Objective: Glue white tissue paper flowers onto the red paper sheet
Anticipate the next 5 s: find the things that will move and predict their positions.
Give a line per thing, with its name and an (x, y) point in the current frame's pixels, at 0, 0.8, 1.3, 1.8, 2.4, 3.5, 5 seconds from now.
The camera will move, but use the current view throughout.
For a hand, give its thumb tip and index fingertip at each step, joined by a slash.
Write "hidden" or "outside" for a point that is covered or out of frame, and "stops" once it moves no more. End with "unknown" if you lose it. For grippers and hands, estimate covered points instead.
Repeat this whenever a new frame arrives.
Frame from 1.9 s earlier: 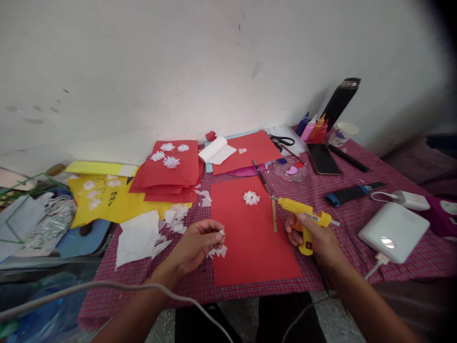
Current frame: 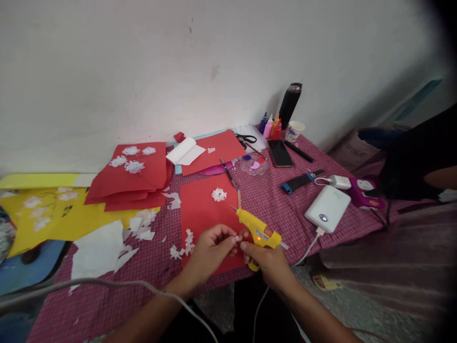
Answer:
yellow hot glue gun: (258, 231) (256, 232) (254, 231) (254, 232) (252, 232) (235, 176) (228, 182)
small white tissue petal: (237, 238) (231, 235) (232, 240) (235, 244) (234, 248) (213, 188) (211, 190)
left hand: (239, 238)/(237, 241) (232, 240)/(230, 238) (233, 242)/(231, 243) (236, 251)/(236, 244) (233, 249)/(237, 251) (211, 188)/(214, 190) (209, 190)/(213, 191)
right hand: (240, 242)/(243, 238) (238, 245)/(240, 240) (237, 242)/(239, 238) (236, 241)/(238, 240) (235, 244)/(237, 243) (225, 182)/(233, 192) (220, 187)/(219, 193)

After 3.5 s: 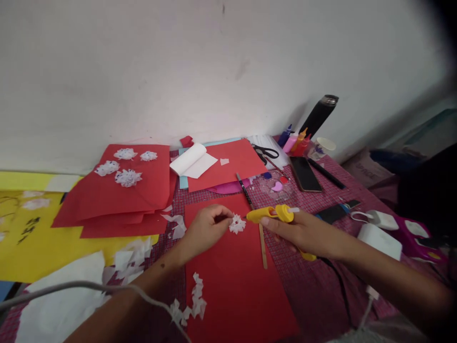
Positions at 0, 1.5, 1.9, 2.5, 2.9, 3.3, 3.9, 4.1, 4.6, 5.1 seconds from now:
yellow hot glue gun: (275, 215) (254, 214) (257, 214) (254, 215) (255, 216) (259, 217) (303, 257) (314, 264) (315, 272) (316, 274)
right hand: (260, 223)/(271, 240) (245, 222)/(241, 227) (246, 223)/(247, 229) (245, 223)/(247, 230) (245, 224)/(245, 230) (248, 225)/(246, 230) (293, 257)/(295, 287) (305, 269)/(299, 296) (305, 276)/(300, 301) (305, 277)/(301, 301)

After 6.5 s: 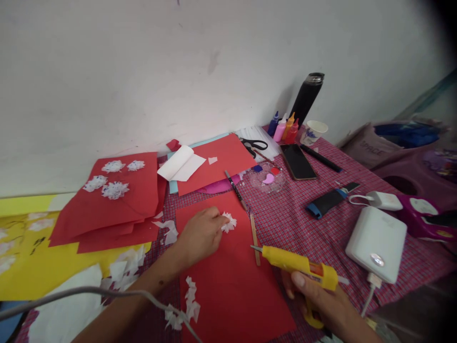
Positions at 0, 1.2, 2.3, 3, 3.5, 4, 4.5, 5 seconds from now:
yellow hot glue gun: (303, 267) (302, 265) (302, 256) (299, 261) (299, 263) (300, 266) (309, 276) (321, 279)
red paper sheet with one white flower: (226, 267) (226, 267) (226, 267) (226, 267) (226, 267) (226, 267) (205, 297) (204, 309)
left hand: (217, 228)/(228, 225) (231, 242)/(233, 219) (185, 250)/(182, 262) (195, 253)/(202, 243) (207, 239)/(210, 242) (179, 261)/(183, 266) (182, 257)/(185, 262) (182, 260)/(178, 232)
right hand: (292, 272)/(291, 296) (291, 270)/(289, 294) (294, 255)/(288, 279) (291, 257)/(286, 282) (290, 263)/(290, 284) (291, 268)/(287, 287) (298, 279)/(288, 291) (307, 277)/(298, 287)

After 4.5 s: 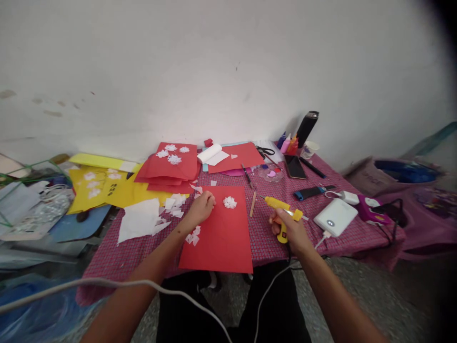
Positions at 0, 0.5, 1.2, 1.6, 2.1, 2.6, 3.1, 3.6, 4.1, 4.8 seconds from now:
yellow hot glue gun: (283, 210) (290, 211) (291, 213) (291, 213) (298, 213) (299, 213) (298, 214) (313, 218) (311, 217) (301, 215)
red paper sheet with one white flower: (220, 228) (220, 228) (220, 225) (226, 217) stops
wooden craft stick: (253, 204) (253, 204) (253, 204) (253, 204) (253, 204) (255, 197) (258, 198) (260, 194) (269, 198) (269, 198)
left hand: (213, 198)/(213, 202) (213, 198)/(211, 185) (227, 269)/(239, 257) (239, 252)/(248, 242) (266, 229)/(261, 216) (266, 214)/(262, 209) (264, 211)/(262, 209) (264, 205)/(265, 201) (272, 218)/(274, 218) (181, 235)/(180, 249)
right hand: (277, 210)/(271, 220) (282, 210)/(277, 218) (283, 214)/(277, 222) (283, 214)/(279, 223) (290, 214)/(284, 220) (293, 213)/(285, 218) (292, 214)/(285, 218) (309, 219)/(300, 219) (309, 220)/(300, 218) (297, 219)/(290, 218)

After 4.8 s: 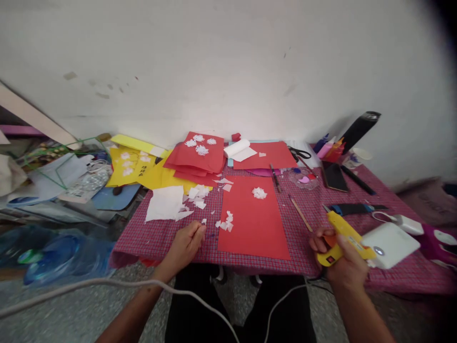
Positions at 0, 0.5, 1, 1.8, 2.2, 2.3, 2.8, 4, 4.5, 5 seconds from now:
yellow hot glue gun: (346, 234) (341, 232) (280, 203) (248, 196) (247, 197) (248, 197) (249, 199) (278, 211) (298, 225) (304, 228)
left hand: (204, 227)/(202, 240) (202, 223)/(205, 217) (204, 221)/(205, 221) (203, 220)/(204, 221) (203, 220)/(204, 221) (203, 220)/(204, 220) (203, 221)/(204, 221) (203, 221)/(204, 218) (200, 221)/(203, 220) (202, 217)/(204, 220)
right hand: (339, 238)/(328, 235) (334, 234)/(325, 233) (269, 209)/(274, 221) (240, 202)/(240, 205) (240, 203)/(239, 204) (240, 204)/(239, 205) (242, 205)/(245, 208) (265, 217)/(266, 223) (294, 229)/(286, 233) (298, 233)/(289, 235)

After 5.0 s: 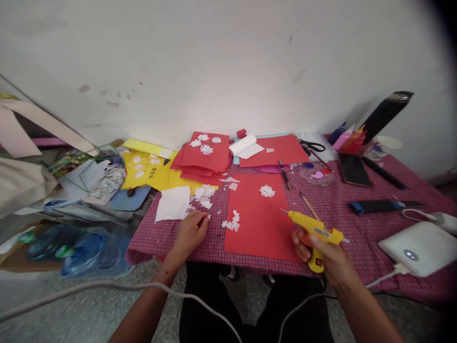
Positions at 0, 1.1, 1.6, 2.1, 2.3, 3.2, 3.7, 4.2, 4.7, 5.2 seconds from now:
small white tissue petal: (208, 216) (228, 202) (227, 203) (234, 201) (236, 199) (241, 204) stops
left hand: (207, 218)/(210, 219) (226, 201)/(229, 203) (228, 202)/(228, 203) (234, 201)/(230, 202) (237, 199)/(233, 202) (239, 207)/(233, 211) (241, 208)/(235, 210) (242, 208)/(235, 210) (249, 199)/(235, 203) (242, 204)/(245, 201)

